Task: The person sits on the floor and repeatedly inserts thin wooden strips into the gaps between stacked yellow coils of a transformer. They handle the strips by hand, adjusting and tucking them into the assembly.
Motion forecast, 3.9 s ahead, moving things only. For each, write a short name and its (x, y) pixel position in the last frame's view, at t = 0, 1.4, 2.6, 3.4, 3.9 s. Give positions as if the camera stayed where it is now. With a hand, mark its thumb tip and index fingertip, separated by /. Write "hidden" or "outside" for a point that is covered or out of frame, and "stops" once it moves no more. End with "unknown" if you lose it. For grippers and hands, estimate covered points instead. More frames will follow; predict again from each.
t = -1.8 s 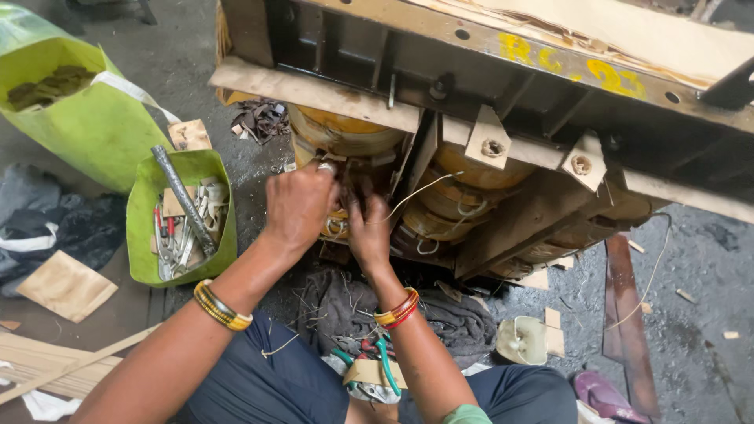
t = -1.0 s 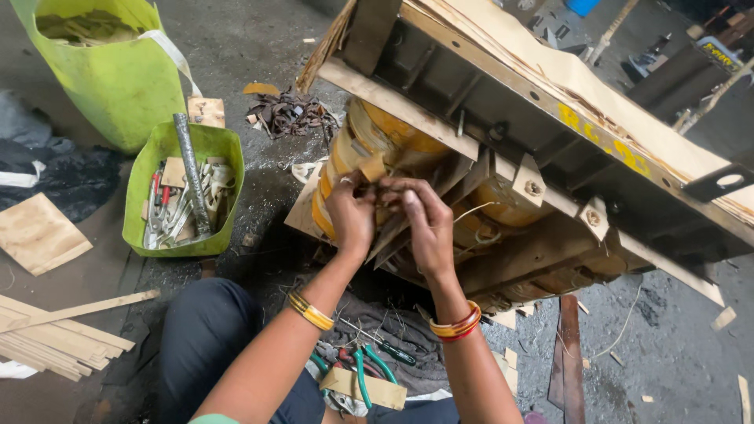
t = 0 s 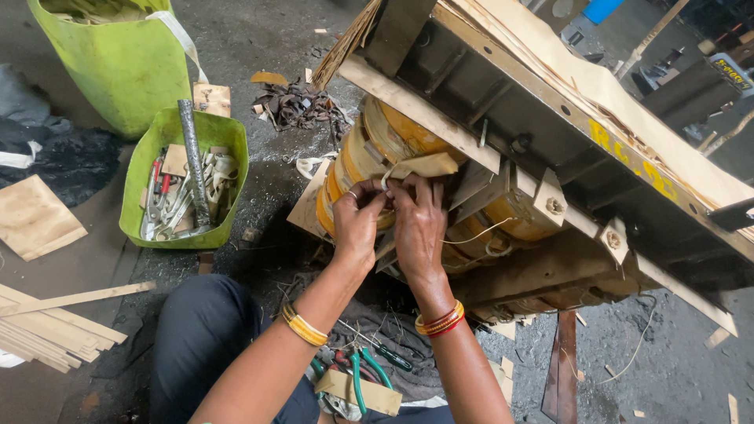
short tan paper strip: (423, 166) (374, 242) (445, 200) (430, 190) (395, 239)
left hand: (386, 194)/(387, 186) (386, 213)/(378, 219) (408, 198)/(404, 193) (414, 224)/(411, 214) (414, 215)/(407, 216)
right hand: (399, 202)/(391, 181) (401, 205)/(397, 186) (411, 216)/(417, 192) (427, 209)/(423, 197) (431, 218)/(424, 207)

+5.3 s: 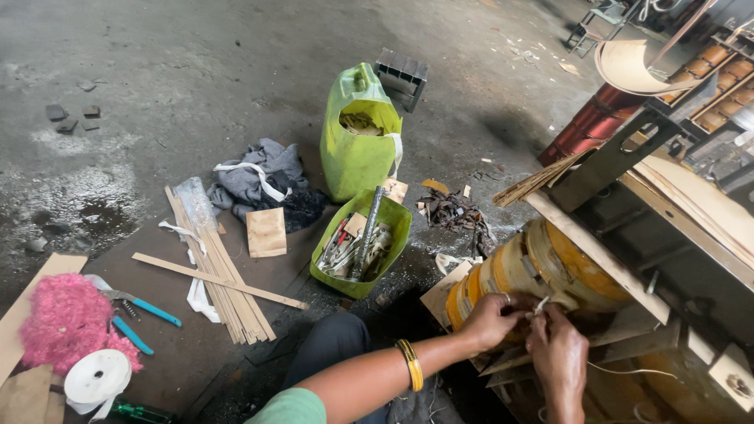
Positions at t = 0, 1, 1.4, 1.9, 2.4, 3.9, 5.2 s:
short tan paper strip: (560, 303) (534, 312) (565, 300) (560, 308) (536, 310) (561, 306) (525, 311)
left hand: (524, 317)/(534, 307) (537, 303)/(541, 296) (548, 306)/(548, 301) (524, 299)/(535, 294) (522, 304)/(527, 299) (535, 302)/(534, 296) (528, 308)/(508, 307)
right hand: (538, 316)/(538, 311) (550, 317)/(556, 309) (555, 319)/(573, 323) (536, 312)/(543, 311) (540, 308)/(532, 308) (523, 325)/(547, 305) (532, 316)/(527, 313)

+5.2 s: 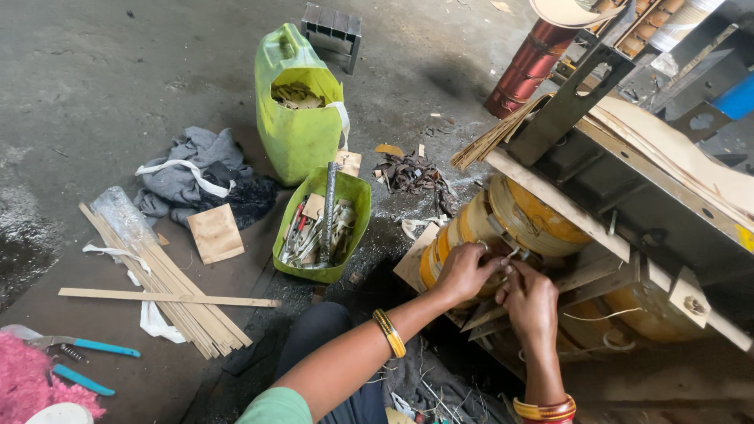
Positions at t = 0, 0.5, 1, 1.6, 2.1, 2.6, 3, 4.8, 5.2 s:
short tan paper strip: (502, 264) (481, 267) (513, 269) (557, 272) (524, 253) (521, 239) (516, 248) hidden (468, 239)
left hand: (505, 261)/(486, 263) (474, 265)/(471, 256) unknown
right hand: (509, 268)/(504, 266) (471, 265)/(469, 245) unknown

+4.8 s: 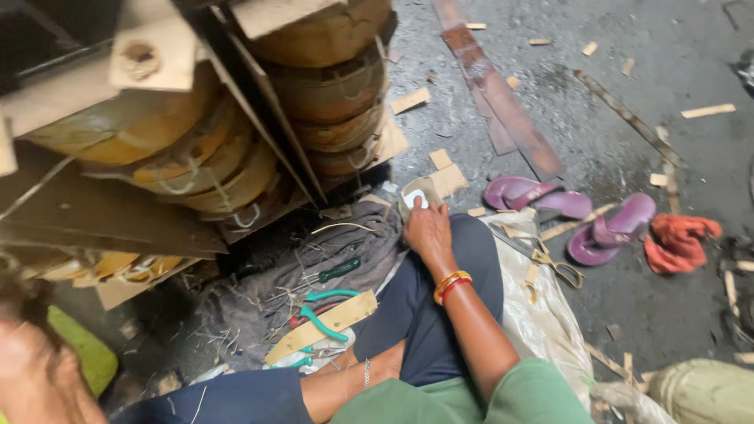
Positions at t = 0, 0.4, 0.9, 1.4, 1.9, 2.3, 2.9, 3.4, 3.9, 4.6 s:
short tan paper strip: hidden (42, 249) (41, 250) (6, 263) outside outside outside outside hidden hidden
left hand: (9, 272)/outside (3, 249)/(14, 239) (6, 249)/outside (25, 234)/(39, 213) (10, 256)/outside outside outside (3, 246)/outside outside outside/(19, 248)
right hand: (407, 221)/(418, 203) (413, 213)/(420, 197) (83, 316)/(39, 310) outside outside outside (12, 314)/outside outside (79, 283)/(58, 243) (146, 314)/(129, 292)

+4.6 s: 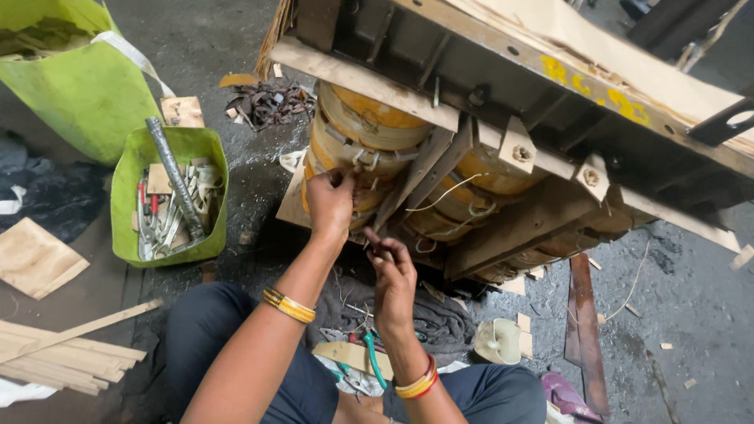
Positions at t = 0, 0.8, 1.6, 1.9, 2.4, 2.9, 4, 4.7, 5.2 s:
long tan paper strip: (353, 358) (361, 355) (461, 382) (493, 385) (506, 391) (501, 394) (503, 409) (473, 380) (394, 361)
right hand: (378, 262)/(383, 244) (404, 362)/(408, 347) (494, 394)/(499, 391) (537, 406)/(537, 406) outside outside outside (486, 386)/(487, 386) (481, 337)/(503, 321)

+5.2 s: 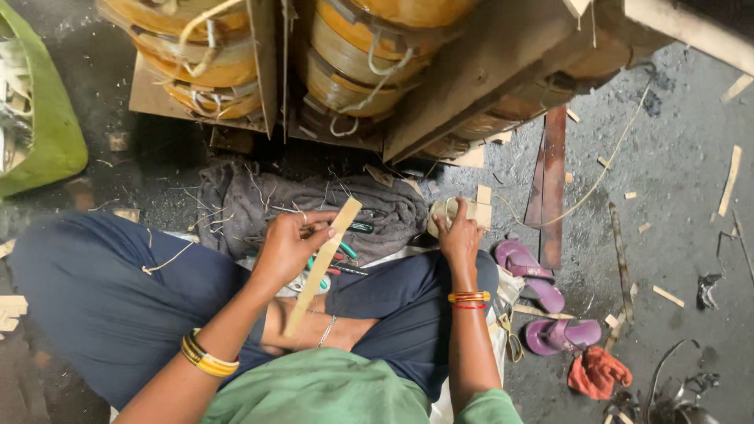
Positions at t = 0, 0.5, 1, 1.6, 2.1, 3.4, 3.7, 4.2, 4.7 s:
long tan paper strip: (320, 265) (322, 236) (322, 269) (322, 253) (366, 175) (354, 161) (352, 143) (342, 125) (338, 173)
left hand: (333, 232)/(342, 219) (328, 209)/(333, 199) (325, 205)/(337, 187) (327, 200)/(338, 178) (336, 124)/(332, 106) (332, 131)/(330, 115) (339, 120)/(338, 104) (334, 130)/(330, 113) (342, 118)/(335, 107)
right hand: (438, 217)/(464, 198) (440, 222)/(464, 200) (415, 229)/(430, 204) (352, 198)/(356, 178) (381, 125)/(378, 118) (357, 123)/(359, 118) (354, 126)/(354, 113) (332, 129)/(344, 128) (359, 122)/(358, 108)

